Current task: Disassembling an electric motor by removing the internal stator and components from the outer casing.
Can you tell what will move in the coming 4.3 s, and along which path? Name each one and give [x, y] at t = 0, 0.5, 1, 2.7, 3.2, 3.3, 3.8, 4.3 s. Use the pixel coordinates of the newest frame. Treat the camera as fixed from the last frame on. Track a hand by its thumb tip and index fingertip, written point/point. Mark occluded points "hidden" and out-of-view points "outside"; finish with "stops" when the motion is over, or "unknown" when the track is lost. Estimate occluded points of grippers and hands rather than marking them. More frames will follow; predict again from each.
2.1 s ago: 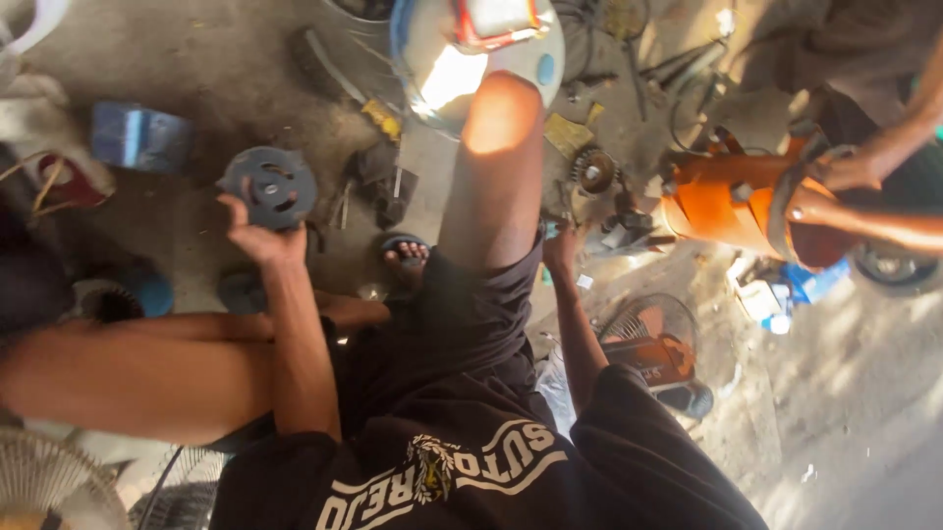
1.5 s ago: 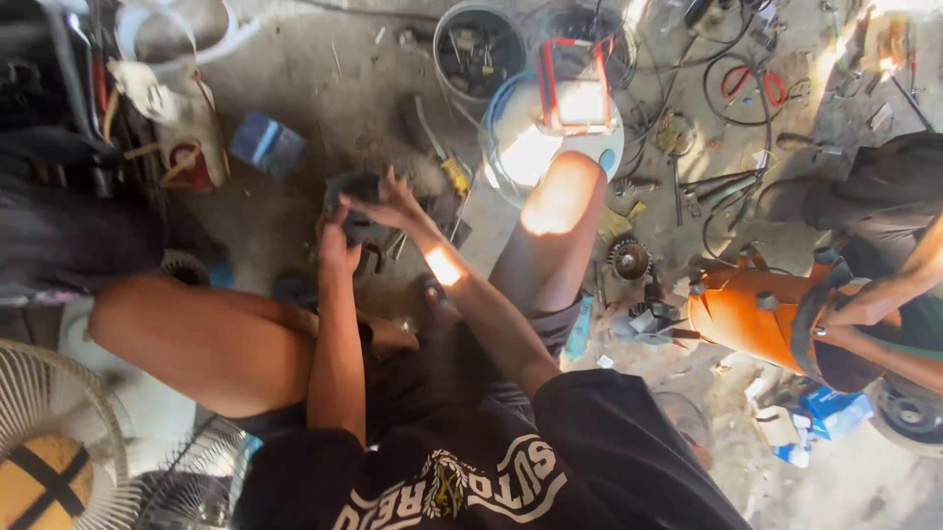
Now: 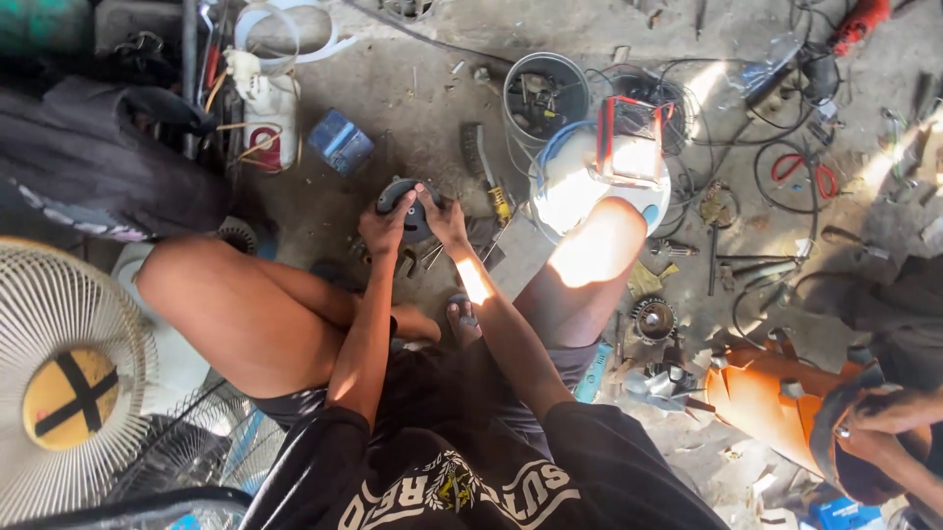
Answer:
round gray slotted motor end cover: [408, 208] [408, 203] [401, 213] [405, 216] [397, 211] [401, 211] [407, 219] [371, 162]
wire brush with yellow handle: [488, 175] [488, 175] [475, 179] [433, 222] [432, 226] [423, 229] [429, 224] [520, 157]
left hand: [416, 191]/[394, 196] [413, 298]/[409, 301] [366, 188]/[375, 192] [366, 197]/[381, 197] [360, 196]/[376, 195] [364, 197]/[380, 195] [372, 205]/[394, 205] [319, 143]/[350, 145]
right hand: [419, 185]/[423, 195] [478, 184]/[491, 185] [486, 205]/[509, 192] [437, 262]/[455, 254] [436, 261]/[453, 248] [429, 266]/[446, 251] [430, 267]/[438, 260] [495, 199]/[493, 197]

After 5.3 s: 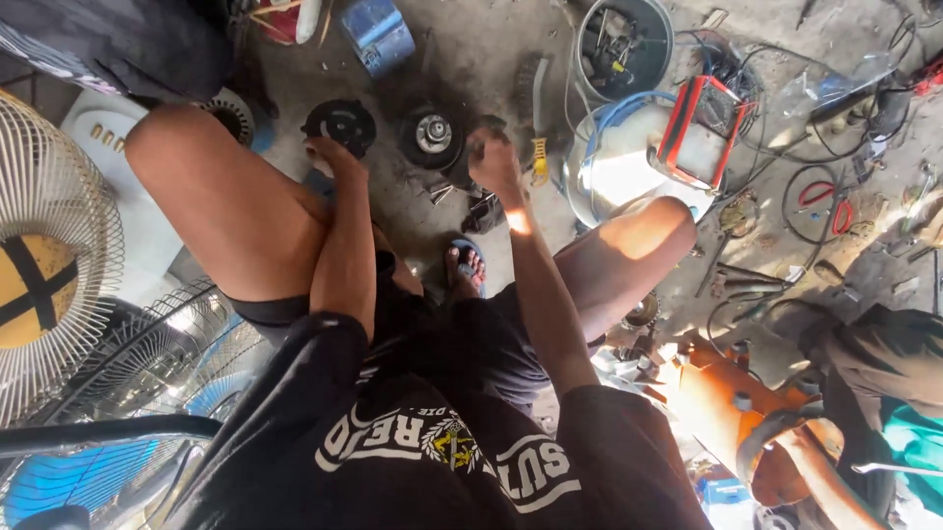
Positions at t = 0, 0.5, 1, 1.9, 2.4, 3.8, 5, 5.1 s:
round gray slotted motor end cover: [340, 128] [351, 127] [350, 116] [387, 119] stops
wire brush with yellow handle: [536, 121] [536, 121] [529, 125] [508, 159] [474, 151] [470, 158] [469, 127] [470, 117]
motor rotor with bearing and dark base: [432, 137] [432, 137] [432, 137] [447, 141] [445, 152] [443, 147] [443, 144] [445, 136]
left hand: [312, 150]/[316, 139] [312, 128]/[318, 131] [332, 123]/[320, 126] [453, 126]/[454, 123] [454, 126]/[447, 125] [450, 121]/[445, 118] [451, 126]/[441, 127] [448, 125]/[437, 131]
right hand: [474, 150]/[466, 144] [443, 205]/[433, 188] [518, 179]/[522, 177] [499, 185]/[532, 172] [477, 183]/[482, 167] [473, 173]/[487, 154] [471, 157]/[483, 139] [472, 159]/[480, 148]

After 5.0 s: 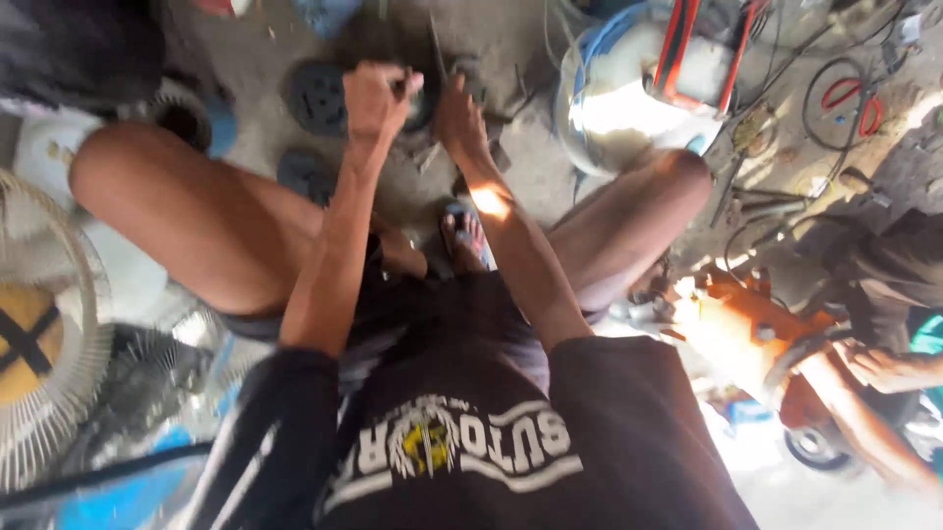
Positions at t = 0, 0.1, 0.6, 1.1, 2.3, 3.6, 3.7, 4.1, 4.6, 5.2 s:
wire brush with yellow handle: [441, 74] [440, 61] [442, 45] [441, 65] [447, 115] [436, 73] [445, 48] [427, 62] [434, 45] [428, 67]
motor rotor with bearing and dark base: [414, 100] [414, 91] [418, 81] [413, 100] [407, 105] [413, 109] [420, 88] [406, 96] [411, 75] [410, 116]
right hand: [448, 109]/[459, 85] [451, 111]/[457, 97] [448, 97]/[450, 85] [448, 100]/[451, 88] [456, 145]/[460, 120] [447, 90]/[450, 75] [445, 98]/[450, 85] [438, 108]/[443, 92] [446, 101]/[447, 87] [439, 93]/[442, 80]

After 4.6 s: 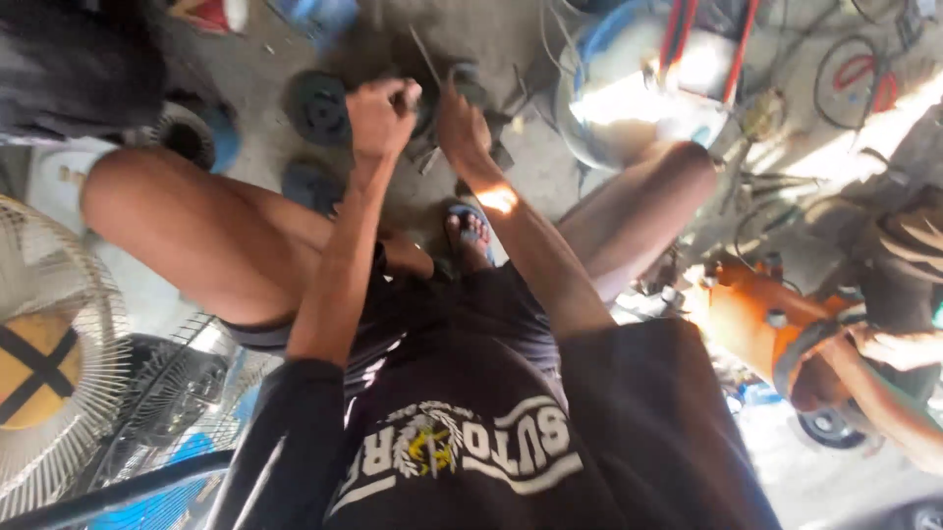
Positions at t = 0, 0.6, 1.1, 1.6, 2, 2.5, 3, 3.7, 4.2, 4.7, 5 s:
wire brush with yellow handle: [436, 79] [431, 99] [432, 92] [428, 89] [427, 98] [439, 89] [436, 93] [435, 132] [437, 127] [443, 149] [419, 100]
motor rotor with bearing and dark base: [415, 109] [414, 148] [409, 132] [406, 134] [400, 131] [410, 121] [404, 112] [405, 121] [409, 124] [412, 130] [401, 136]
left hand: [413, 106]/[411, 116] [410, 120]/[411, 118] [406, 117]/[406, 109] [401, 115]/[400, 111] [401, 117]/[400, 109] [408, 110]/[403, 112] [402, 105]/[397, 126] [395, 108]/[390, 105] stops
right hand: [450, 131]/[450, 117] [443, 124]/[445, 111] [440, 121]/[445, 110] [439, 123]/[444, 105] [441, 135]/[443, 119] [444, 127]/[452, 117] [440, 138]/[446, 134] [439, 159]/[445, 153] [443, 155]/[447, 151] [446, 176]/[448, 164] [429, 117]/[433, 104]

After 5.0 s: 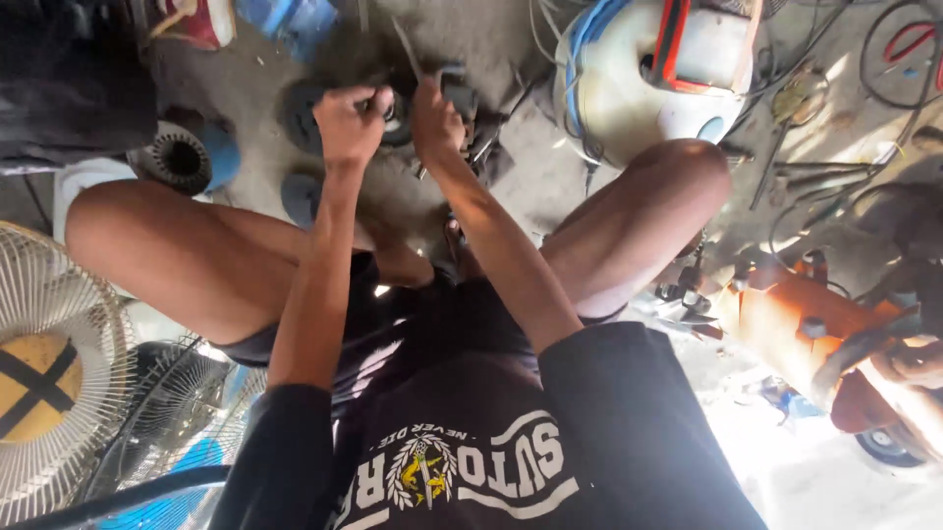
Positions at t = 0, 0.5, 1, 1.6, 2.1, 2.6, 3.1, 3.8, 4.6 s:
wire brush with yellow handle: [417, 72] [417, 73] [504, 147] [539, 69] [531, 75] [528, 100] [527, 105] [538, 112] [541, 122]
left hand: [384, 76]/[376, 83] [385, 85]/[378, 83] [388, 100]/[391, 98] [434, 133]/[418, 83] [415, 165]/[417, 162] [433, 174]/[441, 147] [405, 188]/[405, 159] [408, 137]/[338, 95] [406, 145]/[360, 102]
right hand: [429, 89]/[432, 75] [430, 101]/[433, 90] [509, 157]/[530, 164] [545, 94]/[551, 92] [538, 86]/[556, 77] [536, 101]/[550, 106] [533, 103]/[541, 113] [527, 86]/[554, 110] [531, 97]/[554, 107]

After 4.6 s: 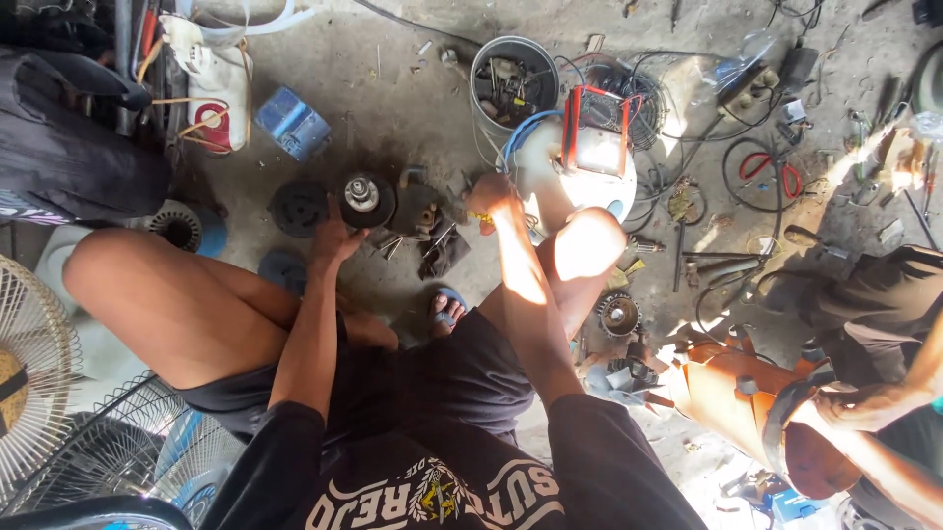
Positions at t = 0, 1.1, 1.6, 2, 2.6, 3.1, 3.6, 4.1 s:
wire brush with yellow handle: [473, 211] [438, 160] [440, 155] [434, 157] [418, 163] stops
blue motor casing with stator: [293, 124] [293, 110] [292, 123] [337, 103] [395, 195] [388, 209] [369, 203] [353, 224]
left hand: [367, 233]/[330, 196] [316, 129]/[261, 71] [296, 125]/[256, 104] [325, 128]/[270, 71] [351, 212]/[333, 148] [340, 232]/[334, 149] [314, 204]/[338, 161] [279, 189]/[323, 153]
right hand: [467, 194]/[486, 203] [459, 183]/[457, 168] [452, 182]/[456, 176] [467, 114]/[417, 126] [459, 165]/[426, 170] [464, 202]/[437, 162] [423, 216]/[429, 163] [382, 286]/[378, 216]

